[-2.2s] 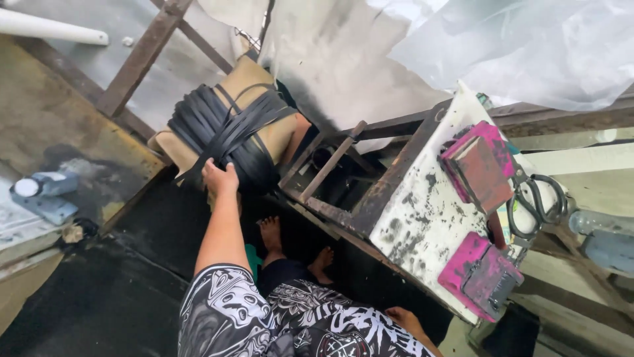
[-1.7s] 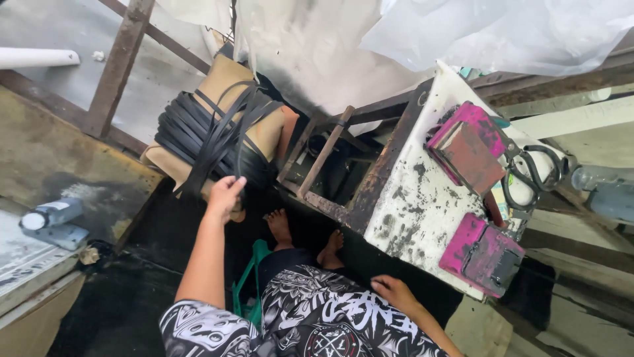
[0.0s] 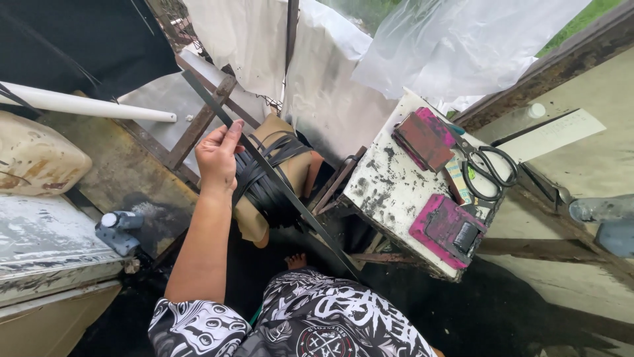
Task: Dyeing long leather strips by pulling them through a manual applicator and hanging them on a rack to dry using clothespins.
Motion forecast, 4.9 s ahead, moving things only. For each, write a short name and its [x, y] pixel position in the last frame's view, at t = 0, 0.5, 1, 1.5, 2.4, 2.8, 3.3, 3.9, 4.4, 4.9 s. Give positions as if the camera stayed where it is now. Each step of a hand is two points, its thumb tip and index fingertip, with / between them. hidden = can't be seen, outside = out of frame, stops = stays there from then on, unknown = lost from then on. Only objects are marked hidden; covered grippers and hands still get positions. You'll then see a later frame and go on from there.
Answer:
long black leather strip: [292, 196] [298, 223] [314, 249] [338, 261] [445, 288] [471, 285] [468, 287] [432, 287] [428, 250] [492, 165]
left hand: [237, 124]/[240, 125] [199, 113]/[216, 121] [193, 117]/[200, 134] [184, 186]/[184, 178] [389, 277]/[410, 267] [418, 267]/[430, 270] [431, 273]/[436, 273] [408, 276]/[411, 270] [335, 212]/[336, 209] [404, 161]/[401, 153]

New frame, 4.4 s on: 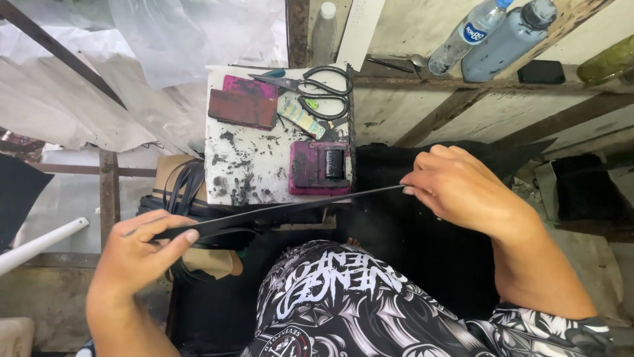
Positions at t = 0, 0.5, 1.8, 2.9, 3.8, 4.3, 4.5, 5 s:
long black leather strip: [292, 205] [279, 98] [251, 119] [239, 154] [207, 155] [218, 155] [224, 156] [230, 161]
left hand: [190, 233]/[193, 228] [185, 156]/[180, 149] [176, 146]/[177, 138] [194, 166]/[187, 150] [304, 153]/[308, 152] [307, 154]/[309, 155] [308, 154]/[310, 155] [312, 155]/[314, 157]
right hand: [408, 190]/[405, 187] [349, 154]/[350, 147] [330, 149]/[329, 151] [319, 155]/[318, 158] [317, 158]/[324, 160] [330, 154]/[334, 160] [346, 153]/[348, 158] [382, 153]/[386, 159]

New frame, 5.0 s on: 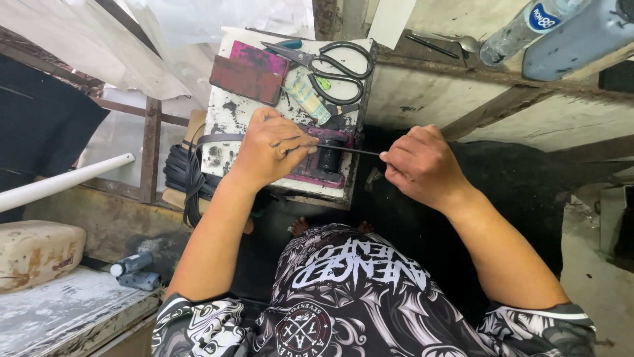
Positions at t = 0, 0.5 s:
long black leather strip: [223, 138] [378, 156]
right hand: [389, 155]/[391, 162] [450, 168]/[450, 174]

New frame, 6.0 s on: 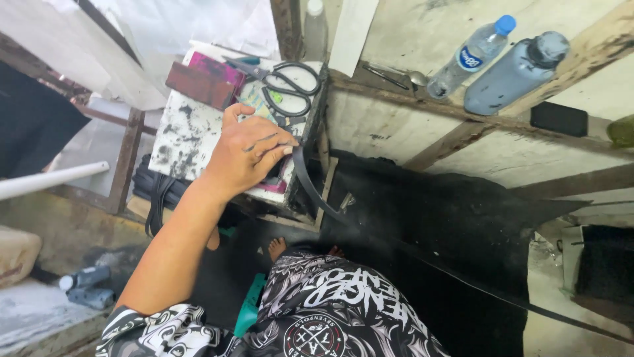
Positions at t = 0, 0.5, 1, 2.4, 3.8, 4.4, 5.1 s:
long black leather strip: [421, 258] [455, 284] [428, 305] outside hidden hidden hidden
left hand: [293, 145]/[290, 145] [395, 138]/[382, 146] [607, 249]/[562, 232] outside unknown

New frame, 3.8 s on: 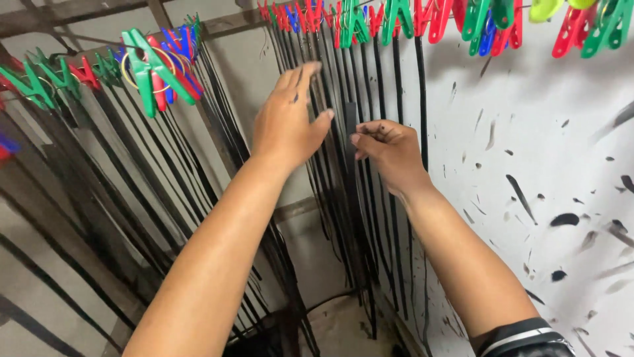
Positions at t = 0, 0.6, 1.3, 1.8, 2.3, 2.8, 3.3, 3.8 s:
long black leather strip: [359, 218] [372, 199] [371, 182] [381, 173] [382, 169] [375, 169] [360, 171] [357, 171]
red plastic clothespin: hidden hidden [348, 16] [341, 19] [339, 29] [342, 23] [336, 23] [321, 21]
left hand: [326, 116]/[317, 70] [368, 48]/outside [318, 26]/[332, 6] [291, 29]/[313, 20] [295, 48]/[299, 39] [328, 19]/[320, 16] [322, 5]/[315, 11] [312, 10]/[308, 0]
right hand: [354, 136]/[354, 130] [367, 120]/[369, 113] [366, 96]/[368, 89] [362, 86]/[361, 75] [360, 78]/[358, 65] [356, 69]/[356, 56] [371, 108]/[354, 110] [367, 154]/[351, 156]

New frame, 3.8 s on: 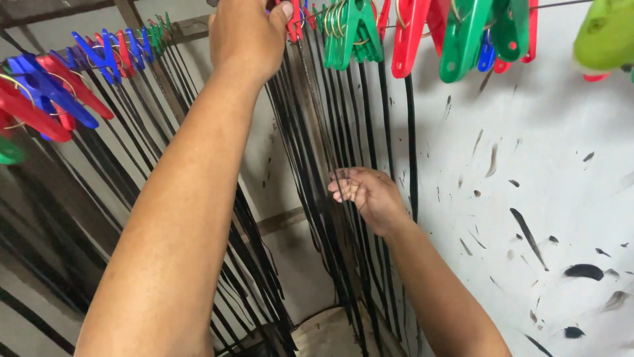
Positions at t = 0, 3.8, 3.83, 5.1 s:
right hand: [352, 174]/[333, 175] outside outside unknown

